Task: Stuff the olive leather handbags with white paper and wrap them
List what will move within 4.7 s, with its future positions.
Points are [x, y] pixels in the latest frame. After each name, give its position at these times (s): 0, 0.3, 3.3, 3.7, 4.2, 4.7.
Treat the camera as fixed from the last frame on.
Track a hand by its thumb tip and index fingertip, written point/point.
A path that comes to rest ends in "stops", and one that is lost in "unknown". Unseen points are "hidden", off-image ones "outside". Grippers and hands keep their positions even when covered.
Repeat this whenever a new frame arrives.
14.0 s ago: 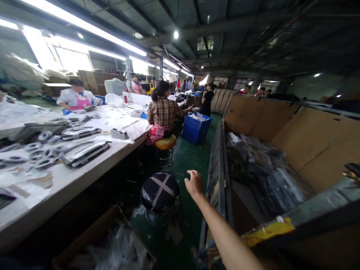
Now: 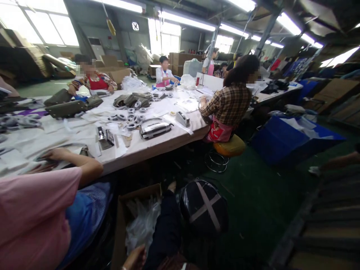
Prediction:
coiled gray wrapped strap: [131, 125] [131, 125] [131, 125] [134, 124] [149, 122] [150, 122]

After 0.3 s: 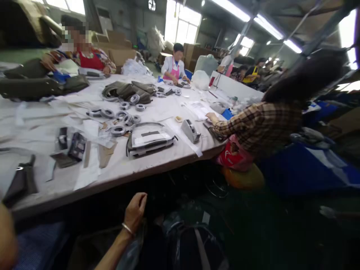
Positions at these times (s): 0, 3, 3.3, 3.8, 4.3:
coiled gray wrapped strap: [118, 131] [118, 131] [124, 128] [146, 129] [148, 128]
left hand: [147, 195]/[148, 195] [125, 137]/[126, 135] [125, 132]/[130, 131] [144, 140]/[148, 138] [147, 133]/[145, 128]
right hand: [233, 233]/[237, 219] [179, 135]/[181, 138] [184, 136]/[186, 139] [167, 126]/[167, 127] unknown

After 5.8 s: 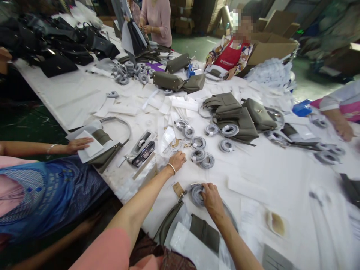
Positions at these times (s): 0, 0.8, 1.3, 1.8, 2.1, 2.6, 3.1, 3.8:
tan cardboard strip: hidden [181, 190] [182, 194] [186, 194] [186, 193] [163, 190] [187, 209] [211, 214]
tan cardboard strip: hidden hidden hidden hidden hidden [190, 174] [188, 157] [188, 157]
left hand: [183, 161]/[184, 160] [185, 174]/[182, 172] [186, 179]/[184, 179] [190, 186]/[189, 183] [187, 183]/[187, 182] [171, 170]/[166, 170] [189, 188]/[184, 186] [198, 189]/[202, 186]
right hand: [204, 193]/[202, 187] [182, 190]/[181, 187] [179, 195]/[183, 194] [182, 196]/[187, 196] [184, 197]/[188, 196] [198, 173]/[203, 166] [193, 212]/[188, 203] [210, 212]/[207, 209]

